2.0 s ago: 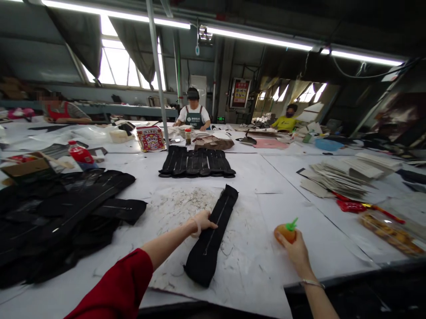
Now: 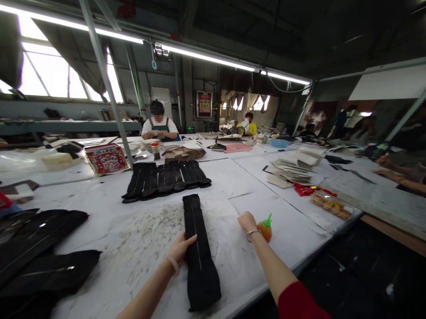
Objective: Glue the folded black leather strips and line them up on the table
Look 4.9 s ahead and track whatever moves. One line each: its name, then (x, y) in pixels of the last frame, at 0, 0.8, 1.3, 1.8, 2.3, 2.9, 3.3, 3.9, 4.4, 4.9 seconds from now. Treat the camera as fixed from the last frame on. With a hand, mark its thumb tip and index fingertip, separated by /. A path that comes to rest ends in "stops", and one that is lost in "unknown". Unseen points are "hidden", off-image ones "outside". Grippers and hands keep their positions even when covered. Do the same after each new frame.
black leather zipper strip: (199, 248) (206, 240) (209, 237) (211, 236) (215, 234) (211, 243) (211, 246) (210, 253) stops
left hand: (199, 234)/(195, 233) (207, 237)/(213, 240) (213, 240)/(220, 244) (224, 254)/(222, 246) (229, 252)/(227, 245) (220, 257)/(221, 254) (221, 263)/(215, 283) (219, 280)/(223, 259) (218, 274)/(219, 262) (210, 255)/(217, 243)
right hand: (235, 213)/(239, 210) (223, 246)/(221, 236) (225, 267)/(223, 267) (239, 250)/(239, 248) (238, 253)/(242, 244) (224, 257)/(230, 258) (220, 263)/(223, 249) (226, 262)/(230, 259) (260, 234)/(264, 225) (271, 221)/(262, 216)

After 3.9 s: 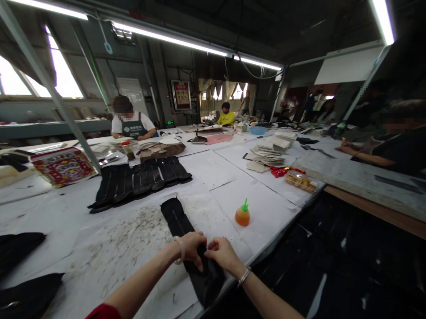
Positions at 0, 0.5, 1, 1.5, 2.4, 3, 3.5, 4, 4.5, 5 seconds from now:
orange glue bottle with green nozzle: (243, 215) (242, 214) (238, 216) (217, 216) (213, 214) (218, 216) (225, 219) (236, 221) (228, 212) (240, 214)
black leather zipper strip: (191, 248) (190, 250) (185, 250) (184, 251) (183, 252) (182, 250) (180, 248) (184, 240) stops
left hand: (201, 271)/(205, 251) (199, 267)/(200, 255) (188, 251)/(195, 237) (182, 259)/(188, 248) (184, 259)/(192, 251) (179, 257)/(185, 248) (175, 252)/(181, 244) (179, 238)/(184, 232) (181, 242)/(186, 236) (180, 239)/(185, 233)
right hand: (207, 253)/(211, 249) (239, 220)/(243, 210) (243, 208)/(237, 204) (217, 224)/(216, 198) (216, 222)/(208, 199) (224, 221)/(215, 200) (230, 223)/(221, 204) (242, 222)/(235, 208) (230, 215)/(229, 196) (245, 212)/(236, 201)

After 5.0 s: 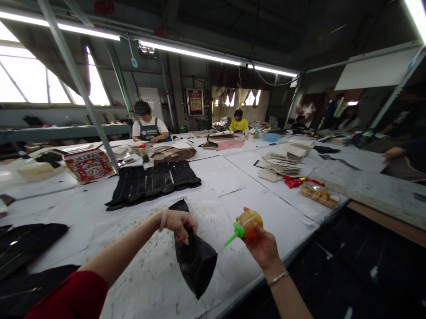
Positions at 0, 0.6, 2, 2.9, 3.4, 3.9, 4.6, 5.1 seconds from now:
orange glue bottle with green nozzle: (249, 225) (253, 225) (264, 229) (276, 218) (273, 219) (266, 219) (262, 230) (263, 227)
black leather zipper strip: (192, 247) (196, 235) (206, 210) (200, 223) (199, 225) (197, 227) (180, 227) (170, 220)
left hand: (187, 245)/(192, 239) (192, 230)/(192, 226) (207, 204)/(204, 204) (214, 197)/(207, 200) (216, 198)/(208, 200) (217, 197)/(209, 200) (201, 192)/(190, 192) (159, 169)/(152, 171)
right hand: (254, 224)/(246, 211) (259, 224)/(256, 211) (272, 229)/(264, 216) (280, 217)/(283, 210) (276, 218)/(284, 210) (269, 220)/(280, 209) (270, 225)/(259, 225) (259, 226)/(268, 223)

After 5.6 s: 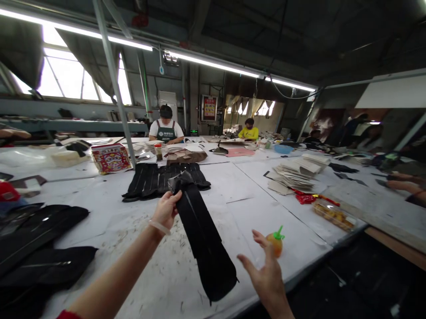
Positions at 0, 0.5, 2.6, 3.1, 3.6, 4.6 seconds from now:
black leather zipper strip: (201, 232) (209, 232) (209, 175) stops
black leather zipper strip: (36, 236) (36, 236) (36, 236) outside (1, 240) (206, 263)
left hand: (185, 191)/(176, 196) (187, 200)/(185, 200) (0, 268)/outside (2, 274)/outside (53, 233)/(31, 235) (206, 260)/(217, 267)
right hand: (243, 253)/(254, 240) (208, 250)/(209, 230) unknown

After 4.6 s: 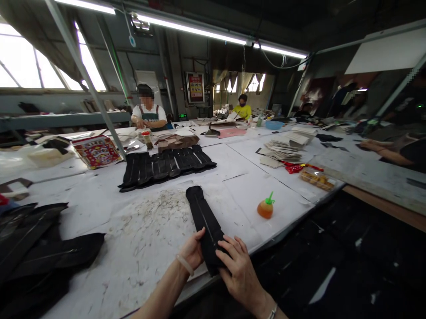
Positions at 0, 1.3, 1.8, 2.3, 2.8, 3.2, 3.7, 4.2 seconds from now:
orange glue bottle with green nozzle: (266, 208) (266, 208) (266, 208) (266, 208) (266, 208) (266, 208) (262, 208) (258, 203)
black leather zipper strip: (208, 230) (215, 222) (212, 227) (211, 233) (205, 238) stops
left hand: (207, 228)/(218, 232) (227, 235)/(224, 225) (218, 232)/(222, 233) (218, 243)/(211, 260) (210, 262)/(219, 237) (209, 260)/(214, 245) (207, 254)/(210, 243) (199, 242)/(205, 234)
right hand: (226, 265)/(213, 253) (237, 238)/(233, 230) (222, 240)/(225, 240) (214, 241)/(215, 239) (209, 248)/(216, 251) (262, 217)/(271, 212) (258, 214)/(258, 202) (267, 193)/(258, 189)

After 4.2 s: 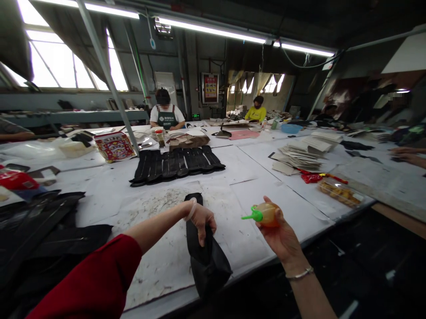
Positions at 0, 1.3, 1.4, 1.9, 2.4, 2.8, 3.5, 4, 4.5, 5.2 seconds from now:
orange glue bottle with green nozzle: (267, 214) (235, 210) (235, 208) (234, 205) (240, 207) (245, 208) (257, 213) (266, 214) (271, 213) (279, 218)
black leather zipper strip: (204, 245) (202, 244) (202, 243) (203, 242) (204, 240) (203, 239) (207, 233) (212, 226) (213, 223) (216, 218)
left hand: (200, 249)/(206, 241) (200, 249)/(207, 242) (200, 248)/(207, 242) (200, 248)/(208, 242) (198, 244)/(206, 237) (195, 240)/(204, 233) (200, 229)/(201, 222) (205, 221)/(204, 214) (207, 217)/(206, 211) (208, 211)/(209, 207)
right hand: (279, 205)/(269, 199) (235, 221)/(231, 193) (235, 219)/(231, 191) (236, 212)/(231, 189) (243, 212)/(235, 190) (249, 212)/(240, 192) (261, 213)/(252, 200) (270, 212)/(266, 202) (275, 212)/(272, 200) (282, 219)/(280, 204)

